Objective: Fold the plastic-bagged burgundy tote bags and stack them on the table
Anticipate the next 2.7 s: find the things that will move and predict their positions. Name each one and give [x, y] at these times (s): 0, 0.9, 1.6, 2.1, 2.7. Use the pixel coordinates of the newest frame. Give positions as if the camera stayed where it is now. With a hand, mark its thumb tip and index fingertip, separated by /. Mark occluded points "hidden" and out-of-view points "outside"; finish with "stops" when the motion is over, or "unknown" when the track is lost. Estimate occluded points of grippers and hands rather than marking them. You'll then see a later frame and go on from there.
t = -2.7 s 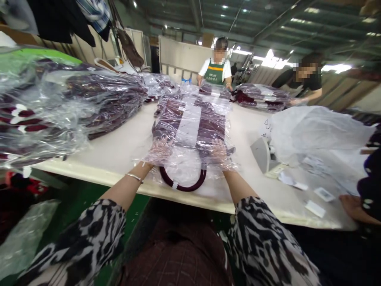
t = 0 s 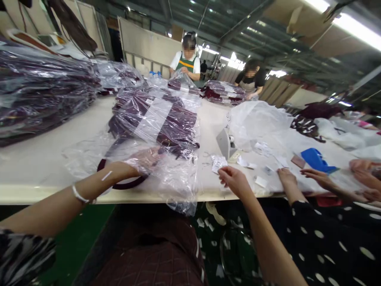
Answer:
burgundy tote bag in clear plastic: [152, 127] [150, 131] [138, 132] [135, 131] [140, 128]
white paper tag: [219, 164] [218, 162] [157, 185] [166, 183] hidden
left hand: [157, 166]/[162, 157] [168, 152]/[168, 156] [132, 174]/[138, 172] [127, 160]/[127, 161] [147, 164]/[151, 163]
right hand: [218, 172]/[219, 177] [210, 147]/[213, 147] [134, 173]/[142, 168] [148, 175]/[155, 173] [134, 161]/[133, 162]

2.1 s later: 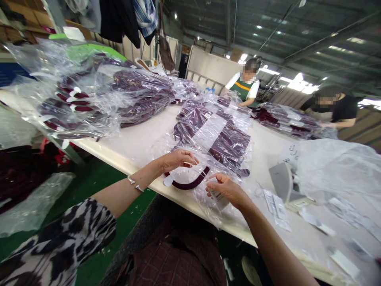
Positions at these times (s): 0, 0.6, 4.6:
left hand: [196, 164]/[193, 164] [206, 172]/[209, 172] [215, 151]/[212, 153]
right hand: [206, 183]/[208, 183] [204, 168]/[196, 166] [220, 158]/[221, 165]

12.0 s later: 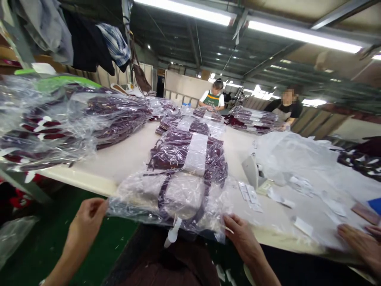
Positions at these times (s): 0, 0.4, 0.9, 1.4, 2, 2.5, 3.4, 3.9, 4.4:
burgundy tote bag in clear plastic: [188, 163] [191, 165] [194, 162] [195, 164] [190, 167] stops
right hand: [225, 213]/[225, 218] [236, 230]/[232, 224] [255, 231]/[254, 250] [202, 271]/[199, 260] [184, 218]/[182, 216] [182, 222]/[183, 216] [173, 254]/[177, 263] [169, 265]/[175, 274] [184, 215]/[187, 222]

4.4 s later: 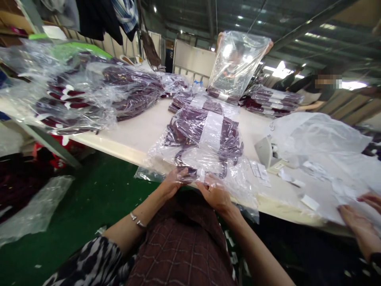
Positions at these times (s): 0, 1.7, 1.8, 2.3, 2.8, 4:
burgundy tote bag in clear plastic: [205, 138] [203, 138] [198, 134] [203, 133] [201, 129] [208, 136]
left hand: [191, 169]/[192, 169] [145, 160]/[143, 165] [145, 159]/[144, 168] [156, 161]/[160, 168] [140, 163]/[141, 170] [193, 180]/[193, 179]

